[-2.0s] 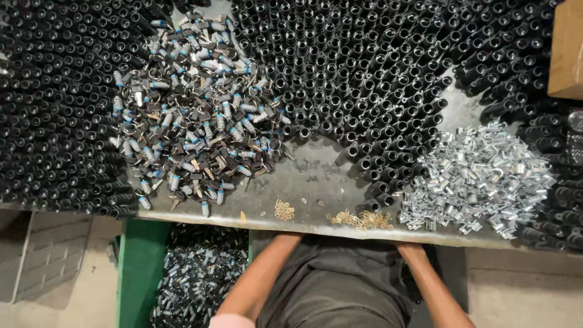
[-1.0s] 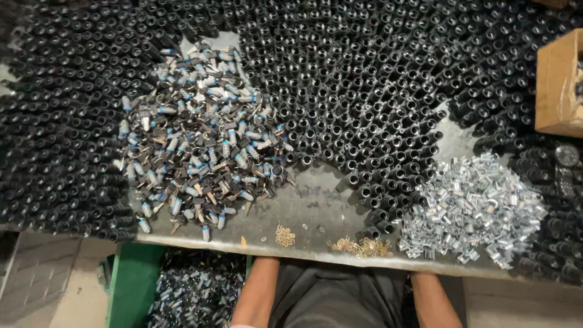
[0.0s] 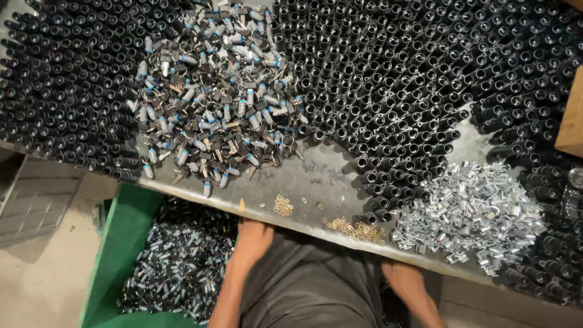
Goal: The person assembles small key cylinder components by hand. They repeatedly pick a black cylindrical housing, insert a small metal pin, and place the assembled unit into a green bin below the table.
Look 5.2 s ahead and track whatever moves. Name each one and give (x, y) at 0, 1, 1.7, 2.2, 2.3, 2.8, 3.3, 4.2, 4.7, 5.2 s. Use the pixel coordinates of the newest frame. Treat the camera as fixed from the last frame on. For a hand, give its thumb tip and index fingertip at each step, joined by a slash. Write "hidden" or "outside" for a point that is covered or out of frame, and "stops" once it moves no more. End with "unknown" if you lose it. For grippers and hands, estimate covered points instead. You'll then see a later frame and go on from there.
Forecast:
grey lock cylinder with keys: hidden (263, 189) (310, 214) (352, 205) (346, 213) (326, 220) (318, 230) hidden hidden hidden
black cylindrical housing: hidden hidden hidden hidden (319, 142) (312, 217) (311, 230) hidden hidden hidden
grey lock cylinder with keys: hidden hidden hidden hidden hidden hidden hidden (214, 184) (303, 221) (321, 232)
left hand: (271, 222)/(270, 207) (255, 191)/(262, 186) (300, 217)/(307, 212) (322, 145)/(316, 129) (324, 152)/(319, 139) (314, 222)/(322, 209) (309, 232)/(329, 219) (223, 184)/(216, 179) (298, 225)/(305, 215) (311, 232)/(313, 230)
right hand: (379, 258)/(382, 244) (312, 229)/(318, 225) (315, 219)/(320, 214) (352, 208)/(342, 200) (349, 209)/(340, 200) (330, 230)/(329, 217) (318, 237)/(326, 234) (311, 238)/(316, 230) (319, 226)/(323, 222) (321, 237)/(321, 220)

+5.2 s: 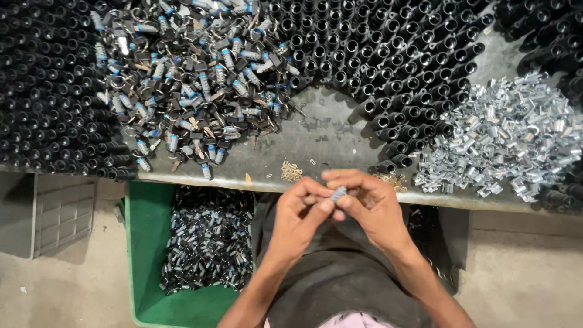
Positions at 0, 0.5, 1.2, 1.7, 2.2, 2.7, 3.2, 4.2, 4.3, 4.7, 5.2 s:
grey lock cylinder with keys: (338, 194) (370, 181) (342, 189) (346, 204) (419, 224) hidden hidden hidden hidden hidden hidden
black cylindrical housing: hidden hidden (313, 194) (333, 202) (407, 238) hidden hidden hidden hidden hidden hidden
grey lock cylinder with keys: hidden hidden hidden hidden hidden hidden (309, 181) (444, 204) (415, 203) (365, 189) (378, 190)
black cylindrical housing: (385, 169) (385, 169) (385, 169) (385, 169) (385, 169) (385, 169) (385, 169) (389, 166) (386, 173) (354, 187) (369, 192)
left hand: (326, 197)/(329, 193) (312, 112)/(304, 106) (326, 197)/(332, 177) (322, 201)/(331, 187) (350, 221)/(357, 201) (264, 131)/(265, 116) (308, 183)/(316, 160) (387, 178)/(384, 158) (390, 178)/(389, 159) (353, 193)/(365, 178) (363, 194)/(381, 175)
right hand: (339, 199)/(336, 181) (364, 178)/(356, 174) (353, 196)/(349, 187) (334, 206)/(341, 199) (409, 237)/(408, 209) (345, 201)/(344, 194) (346, 193)/(347, 185) (444, 204)/(428, 199) (427, 199)/(415, 191) (370, 200)/(368, 186) (372, 201)/(383, 193)

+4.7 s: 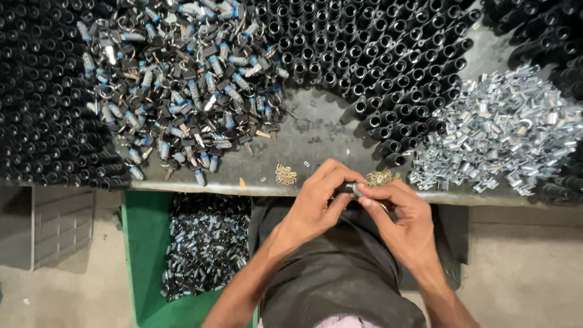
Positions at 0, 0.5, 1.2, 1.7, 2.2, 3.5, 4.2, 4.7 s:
grey lock cylinder with keys: (359, 190) (372, 190) hidden hidden hidden hidden hidden hidden
black cylindrical housing: (347, 189) (363, 193) hidden hidden hidden hidden hidden hidden
grey lock cylinder with keys: hidden hidden hidden (260, 116) (276, 182) (303, 186) (332, 192) (373, 211)
left hand: (346, 195)/(358, 179) (357, 195)/(374, 175) (275, 119)/(264, 114) (257, 111)/(249, 108) (285, 184)/(278, 178) (306, 195)/(311, 168) (321, 192)/(331, 191) (361, 198)/(360, 199)
right hand: (364, 200)/(362, 187) (367, 201)/(377, 193) (367, 228)/(360, 205) (339, 200)/(337, 191) (378, 202)/(381, 181) (340, 204)/(337, 190) (342, 193)/(348, 187) (381, 209)/(375, 198)

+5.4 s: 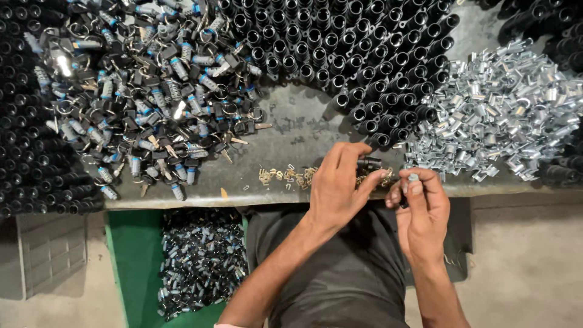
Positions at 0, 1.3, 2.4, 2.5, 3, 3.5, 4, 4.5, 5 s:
grey lock cylinder with keys: (413, 180) (334, 200) (361, 213) hidden hidden hidden hidden hidden hidden
black cylindrical housing: (368, 164) (315, 200) (350, 229) (353, 231) hidden hidden hidden hidden hidden
grey lock cylinder with keys: hidden hidden hidden hidden hidden (196, 180) (303, 192) (317, 192) (403, 173)
left hand: (381, 172)/(366, 150) (323, 207)/(323, 190) (339, 230)/(346, 187) (339, 249)/(337, 204) (206, 163)/(200, 154) (193, 181)/(203, 179) (295, 194)/(303, 174) (314, 203)/(311, 191) (342, 117)/(332, 97)
right hand: (413, 184)/(403, 175) (340, 209)/(334, 192) (348, 218)/(352, 215) (364, 222)/(368, 226) (322, 227)/(316, 204) (316, 202)/(319, 197) (321, 196)/(327, 191) (327, 199)/(336, 193) (403, 182)/(391, 171)

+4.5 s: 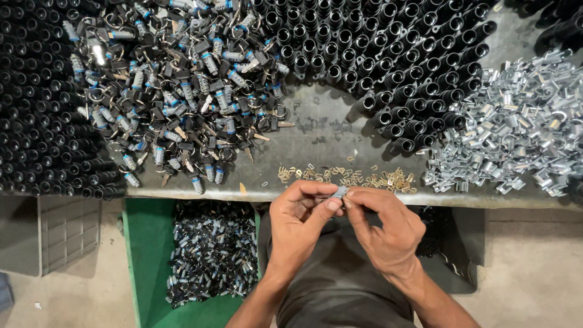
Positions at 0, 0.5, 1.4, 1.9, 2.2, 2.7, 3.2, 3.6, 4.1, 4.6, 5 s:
grey lock cylinder with keys: (338, 193) (430, 179) (351, 205) (407, 228) (406, 246) hidden hidden hidden hidden hidden hidden
black cylindrical housing: (366, 104) (365, 103) (336, 203) (377, 230) (398, 244) hidden hidden hidden hidden hidden hidden
grey lock cylinder with keys: (210, 172) (210, 172) (210, 172) (210, 172) (210, 172) (217, 173) (217, 193) (328, 197) (393, 216) (402, 189) (376, 217)
black cylindrical housing: hidden hidden hidden hidden hidden hidden hidden hidden hidden (372, 187) (364, 214)
left hand: (335, 204)/(332, 191) (368, 118)/(360, 98) (331, 197)/(350, 180) (377, 243)/(381, 204) (381, 284)/(364, 218) (229, 175)/(210, 167) (233, 185)/(225, 180) (318, 199)/(328, 189) (366, 190)/(366, 188) (380, 196)/(379, 179) (352, 213)/(364, 197)
right hand: (348, 200)/(358, 195) (430, 189)/(417, 177) (348, 210)/(351, 198) (387, 232)/(390, 221) (409, 236)/(401, 233) (391, 247)/(382, 236) (338, 207)/(338, 198) (343, 201)/(349, 195) (397, 210)/(387, 202) (407, 201)/(401, 180) (365, 218)/(376, 206)

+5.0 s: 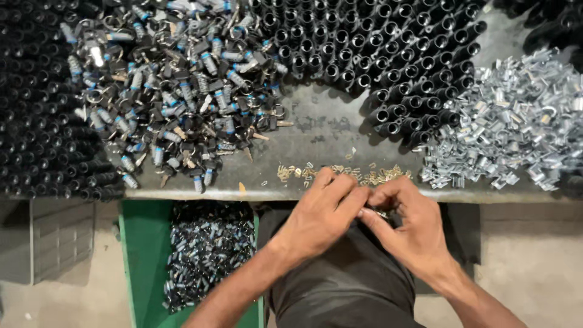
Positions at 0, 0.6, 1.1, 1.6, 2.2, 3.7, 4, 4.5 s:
grey lock cylinder with keys: (208, 176) (208, 176) (210, 178) (309, 203) (342, 201) (418, 221) hidden hidden
grey lock cylinder with keys: (199, 183) (199, 183) (199, 183) (199, 183) (199, 183) (199, 183) (199, 183) (221, 194)
left hand: (353, 208)/(366, 191) (286, 198)/(275, 194) (216, 181)/(203, 176) (300, 201)/(316, 191) (340, 206)/(340, 199) (389, 237)/(390, 196) (262, 198)/(244, 203) (222, 186)/(226, 182)
right hand: (367, 212)/(377, 200) (396, 244)/(388, 219) (343, 206)/(335, 199) (343, 195)/(339, 188) (348, 206)/(349, 191) (404, 224)/(411, 203) (381, 239)/(374, 212) (328, 202)/(333, 197)

